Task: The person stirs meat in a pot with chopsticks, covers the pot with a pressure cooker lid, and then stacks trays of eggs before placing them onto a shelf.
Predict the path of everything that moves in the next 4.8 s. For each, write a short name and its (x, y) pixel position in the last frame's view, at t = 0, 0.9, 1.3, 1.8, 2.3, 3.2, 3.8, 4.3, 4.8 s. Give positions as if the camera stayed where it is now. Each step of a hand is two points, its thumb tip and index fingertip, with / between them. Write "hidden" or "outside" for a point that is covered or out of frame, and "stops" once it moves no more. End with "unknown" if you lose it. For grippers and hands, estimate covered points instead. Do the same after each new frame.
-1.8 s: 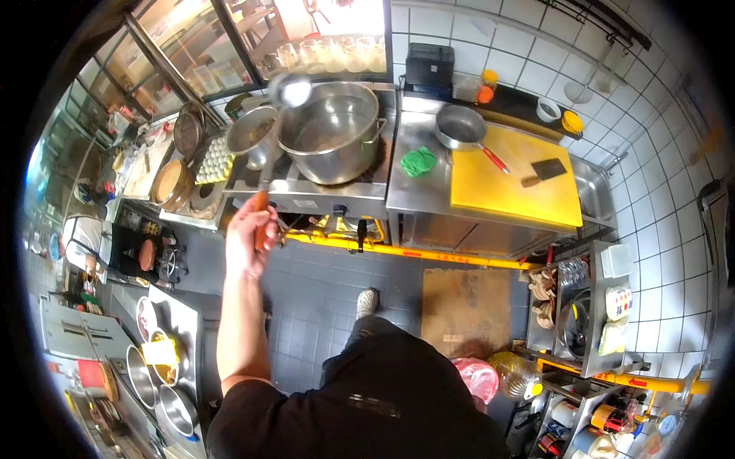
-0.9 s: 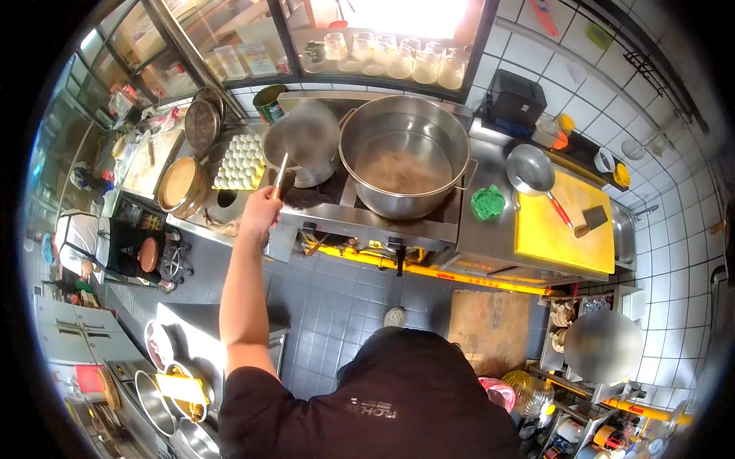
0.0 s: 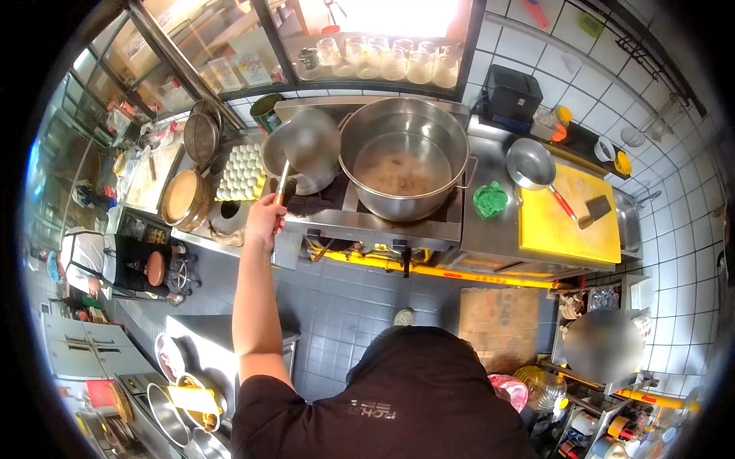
long steel ladle with wooden handle: (284, 178) (285, 199) (549, 250) (592, 232) (578, 212) hidden hidden hidden hidden
left hand: (284, 209)/(285, 197) (298, 263)/(283, 238) (515, 326)/(524, 291) (566, 259)/(564, 250) (561, 245)/(562, 231) (588, 375)/(595, 374) (593, 416)/(596, 409) (593, 423)/(594, 416) (594, 428)/(596, 422)
right hand: (486, 395)/(487, 389) (489, 397)/(491, 399) (499, 414)/(499, 414) outside (473, 447)/(463, 449) outside outside outside unknown

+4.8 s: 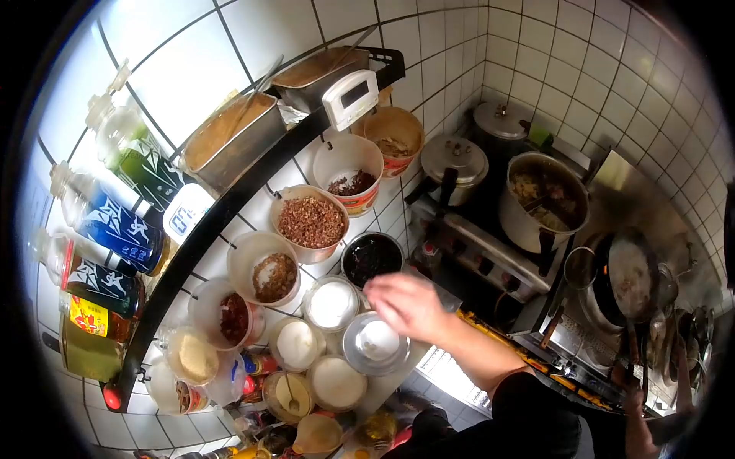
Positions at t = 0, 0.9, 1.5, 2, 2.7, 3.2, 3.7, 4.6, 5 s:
left hand: (341, 453)/(333, 447) outside outside outside outside outside outside outside outside
right hand: (376, 298)/(373, 292) (343, 140)/(352, 131) (360, 129)/(368, 129) (365, 139)/(369, 133) (382, 135)/(385, 133) (393, 122)/(398, 125) (409, 296)/(423, 310) outside outside

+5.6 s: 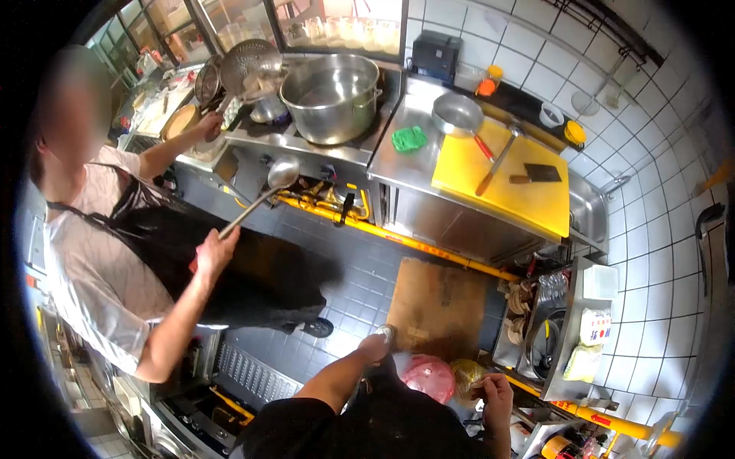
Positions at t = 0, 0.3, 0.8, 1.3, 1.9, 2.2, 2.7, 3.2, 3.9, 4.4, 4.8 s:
pale dried spice pieces: (479, 383) (473, 371) (449, 305) (428, 199) (459, 175) hidden hidden hidden hidden hidden hidden
left hand: (388, 345)/(384, 340) (379, 335)/(378, 325) (403, 300)/(403, 287) (427, 202)/(427, 199) (284, 64)/(289, 71) (305, 148)/(304, 155) (359, 329)/(354, 333) (351, 304)/(348, 305) (349, 247)/(342, 246) (342, 318)/(338, 319) (345, 291)/(337, 293)
right hand: (489, 380)/(484, 380) (484, 367)/(478, 366) (451, 304)/(448, 302) (433, 199)/(430, 196) (464, 173)/(462, 174) (462, 181)/(460, 183) (426, 168)/(426, 170) (432, 191)/(433, 187) (507, 156)/(510, 154) (516, 132)/(515, 128) (500, 102)/(500, 92)

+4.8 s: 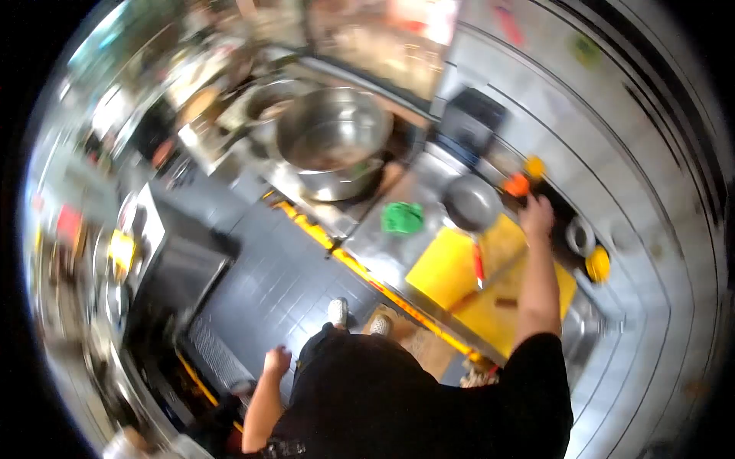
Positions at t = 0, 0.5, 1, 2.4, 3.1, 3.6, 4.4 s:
pair of long black chopsticks: hidden hidden (519, 190) (263, 79) (251, 79) (246, 91) (262, 89)
left hand: (289, 353)/(284, 350) (292, 381)/(288, 383) (269, 319)/(267, 315) (238, 318)/(237, 317) (255, 338)/(255, 339) (249, 327)/(246, 323) (243, 328)/(244, 331)
right hand: (523, 209)/(529, 196) (551, 218)/(554, 209) (534, 223)/(539, 215) (265, 74)/(266, 73) (250, 81)/(251, 81) (247, 91)/(248, 91) (257, 82)/(265, 82)

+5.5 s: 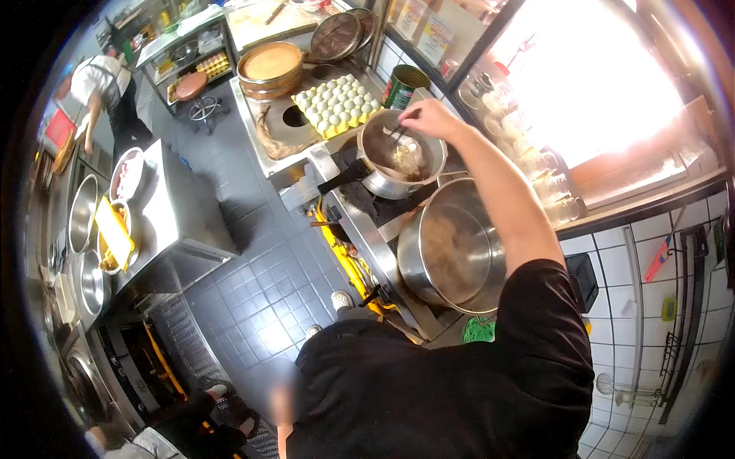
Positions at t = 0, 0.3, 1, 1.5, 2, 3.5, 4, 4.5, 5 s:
pair of long black chopsticks: (403, 125) (405, 133) hidden hidden hidden (411, 402) (381, 413) (385, 417) (338, 433)
left hand: (283, 382)/(279, 378) (277, 376)/(271, 368) (267, 357)/(262, 353) (289, 358)/(343, 341) (273, 355)/(310, 350) outside outside outside outside
right hand: (406, 125)/(403, 122) (409, 133)/(410, 131) (536, 29)/(510, 23) (232, 358)/(216, 353) (428, 409)/(435, 411) (419, 402)/(416, 397) (397, 416)/(392, 410) (388, 419)/(386, 413) (351, 436)/(346, 428)

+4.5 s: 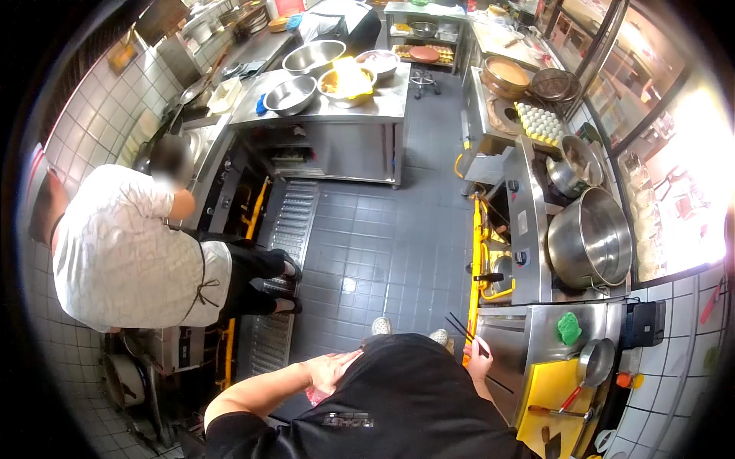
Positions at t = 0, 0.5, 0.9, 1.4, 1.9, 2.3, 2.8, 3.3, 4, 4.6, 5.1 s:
pair of long black chopsticks: (472, 340) (461, 292) (501, 250) (507, 344) (513, 382) (519, 383) (522, 385) (526, 379) (552, 399) hidden hidden
left hand: (345, 395)/(365, 353) (342, 398)/(361, 358) (351, 397)/(362, 364) (372, 397)/(380, 367) (380, 415)/(387, 387) (381, 422)/(387, 395) (382, 424)/(388, 398) (384, 414)/(389, 388) (408, 292)/(400, 259) (440, 381)/(459, 359) (489, 385)/(508, 370)
right hand: (475, 342)/(475, 337) (472, 299)/(471, 293) (491, 246)/(494, 235) (503, 345)/(507, 339) (509, 382)/(513, 378) (516, 383)/(522, 380) (519, 385)/(524, 382) (521, 381)/(528, 377) (550, 392)/(559, 390) (578, 430)/(574, 431) (549, 420)/(545, 422)

